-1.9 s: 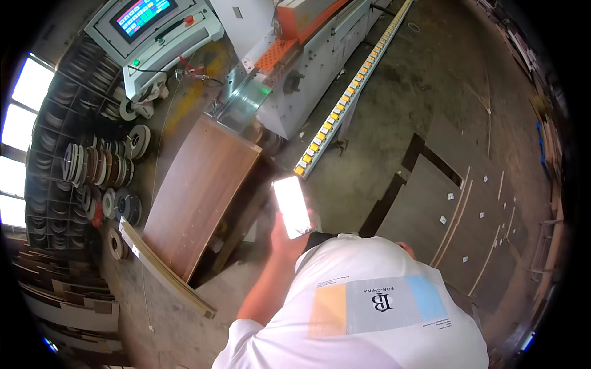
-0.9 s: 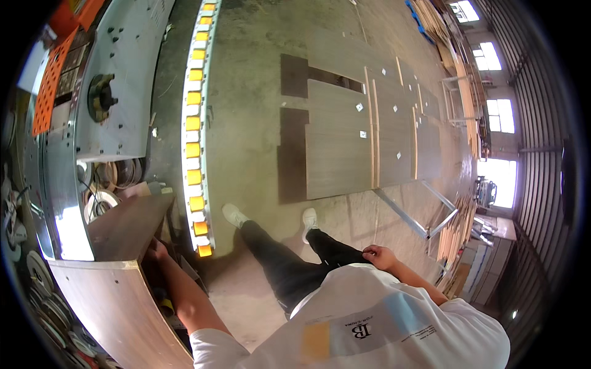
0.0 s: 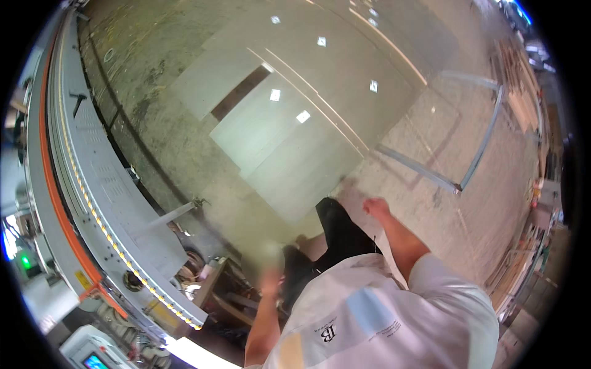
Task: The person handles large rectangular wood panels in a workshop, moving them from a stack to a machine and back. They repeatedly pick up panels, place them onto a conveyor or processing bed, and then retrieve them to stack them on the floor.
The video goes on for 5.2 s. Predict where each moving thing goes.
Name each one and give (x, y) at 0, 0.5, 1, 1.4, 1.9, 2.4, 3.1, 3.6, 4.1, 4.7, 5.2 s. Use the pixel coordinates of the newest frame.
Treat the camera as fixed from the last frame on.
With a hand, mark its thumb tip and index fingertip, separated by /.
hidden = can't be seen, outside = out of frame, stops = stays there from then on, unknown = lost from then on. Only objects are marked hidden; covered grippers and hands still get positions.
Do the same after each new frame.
grey wood panel: (368, 97) (366, 93) (371, 96) (395, 90) (393, 92) (279, 170) (154, 305) (154, 317) (143, 317) (119, 285) (99, 242)
left hand: (275, 270)/(277, 269) (316, 254)/(316, 253) (315, 251)/(314, 250) (341, 196)/(341, 196) (362, 129)/(351, 122) (254, 218)/(253, 210) (192, 324)/(194, 312) (199, 326)/(194, 332) (198, 303)/(171, 300) (164, 276)/(139, 270) (171, 243)/(160, 236)
right hand: (365, 202)/(366, 210) (365, 143)/(373, 152) (369, 150)/(376, 158) (378, 158)/(385, 162) (351, 189)/(352, 177) (357, 193)/(357, 194) (191, 249)/(195, 241) (155, 255)/(161, 249) (262, 216)/(261, 205) (315, 240)/(312, 232) (336, 225)/(336, 227)

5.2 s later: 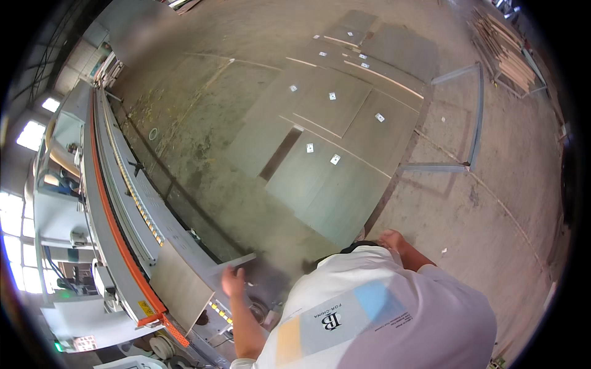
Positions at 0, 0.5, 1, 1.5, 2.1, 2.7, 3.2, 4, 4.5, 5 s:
grey wood panel: (332, 101) (332, 101) (331, 102) (326, 109) (319, 118) (314, 136) (275, 211) (218, 306) (218, 326) (203, 324)
left hand: (242, 270)/(232, 267) (307, 219)/(303, 215) (344, 140)/(342, 131) (320, 151)/(322, 142) (301, 152)/(298, 157) (289, 177)/(286, 178) (260, 261)/(250, 256) (242, 328)/(242, 319) (240, 344)/(243, 336) (232, 339)/(235, 329)
right hand: (380, 236)/(381, 239) (382, 246)/(382, 248) (340, 322)/(340, 326) (326, 319)/(326, 322) (347, 301)/(350, 304) (304, 149)/(301, 157) (301, 223)/(297, 212) (258, 275)/(261, 267) (253, 302)/(258, 292) (236, 299)/(237, 290)

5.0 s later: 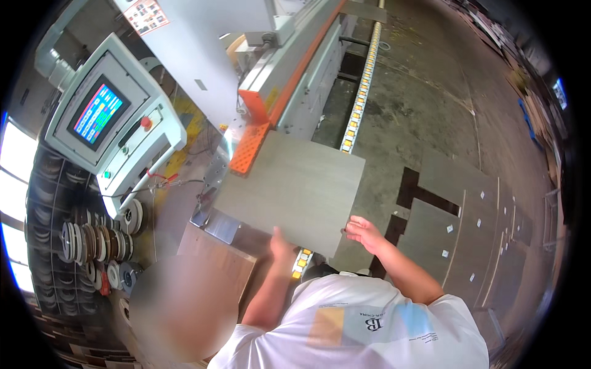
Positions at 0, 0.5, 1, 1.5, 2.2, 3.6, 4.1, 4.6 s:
grey wood panel: (291, 189) (311, 155) (376, 32) stops
grey wood panel: (466, 279) (466, 279) (466, 279) (466, 279) (464, 275) (472, 276) (409, 263) (341, 244)
left hand: (276, 227)/(289, 225) (291, 187)/(299, 187) (348, 198)/(348, 200) (394, 292)/(391, 292) (392, 308)/(386, 305) (450, 284)/(448, 282) (361, 295)/(363, 289) (266, 290)/(273, 280)
right hand: (350, 225)/(348, 218) (389, 283)/(390, 284) (382, 322)/(379, 324) (408, 310)/(402, 311) (429, 297)/(423, 303) (456, 301)/(456, 304) (428, 279)/(420, 283) (402, 251)/(396, 255)

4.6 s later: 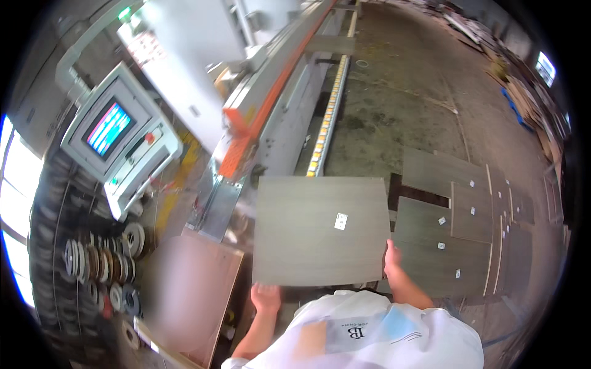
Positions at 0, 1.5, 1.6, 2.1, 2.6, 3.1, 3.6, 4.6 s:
grey wood panel: (321, 231) (338, 51) stops
grey wood panel: (471, 212) (471, 212) (471, 212) (471, 212) (471, 212) (473, 214) (482, 210) (405, 218)
left hand: (256, 283)/(263, 274) (274, 214)/(277, 209) (310, 223)/(314, 221) (380, 236)/(380, 238) (424, 218)/(424, 222) (447, 207)/(447, 206) (463, 212)/(461, 213) (346, 199)/(347, 198)
right hand: (389, 240)/(384, 247) (341, 228)/(344, 229) (362, 262)/(364, 259) (385, 329)/(381, 330) (347, 329)/(343, 330) (349, 318)/(343, 319) (349, 320)/(343, 320) (432, 252)/(424, 255)

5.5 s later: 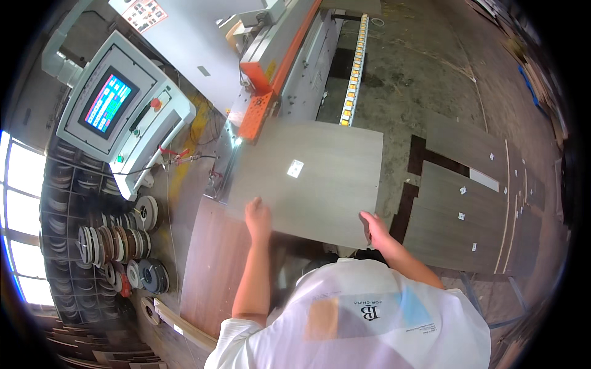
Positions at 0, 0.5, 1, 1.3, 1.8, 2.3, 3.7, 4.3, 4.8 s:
grey wood panel: (305, 180) (298, 175) (301, 144) outside stops
left hand: (264, 208)/(259, 199) (293, 239)/(283, 227) (297, 203)/(288, 189) (316, 191)/(318, 183) (362, 247)/(365, 246) (386, 266)/(385, 267) (456, 272)/(451, 270) (474, 280)/(468, 280) (476, 278)/(471, 279)
right hand: (365, 213)/(363, 216) (347, 239)/(358, 243) (354, 200)/(360, 203) (369, 199)/(372, 199) (391, 309)/(389, 310) (405, 322)/(402, 323) (493, 267)/(493, 268) (504, 258)/(509, 258) (498, 258)/(505, 256)

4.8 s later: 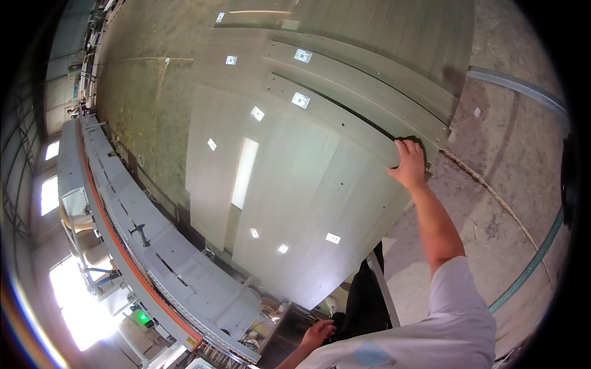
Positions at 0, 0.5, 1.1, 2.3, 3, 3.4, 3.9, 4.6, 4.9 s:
narrow grey wood strip: (346, 120) (354, 84) (291, 282) outside (239, 368) (238, 364) (233, 360) (230, 361) (226, 367)
narrow grey wood strip: (360, 81) (351, 92) (309, 265) (256, 353) (235, 345) (232, 341) (236, 340) (241, 341) (232, 342)
left hand: (330, 327)/(333, 322) (331, 327)/(334, 323) (322, 342)/(316, 328) outside (258, 367)/(254, 367) (246, 360)/(243, 358) (238, 355)/(237, 353) (241, 356)/(238, 355) (238, 367)/(233, 365)
right hand: (393, 165)/(399, 138) (416, 144)/(423, 116) (322, 303)/(325, 293) (245, 356)/(249, 353) (229, 356)/(230, 349) (225, 352)/(226, 345) (226, 348)/(227, 341) (228, 350)/(229, 342) (230, 352)/(232, 348)

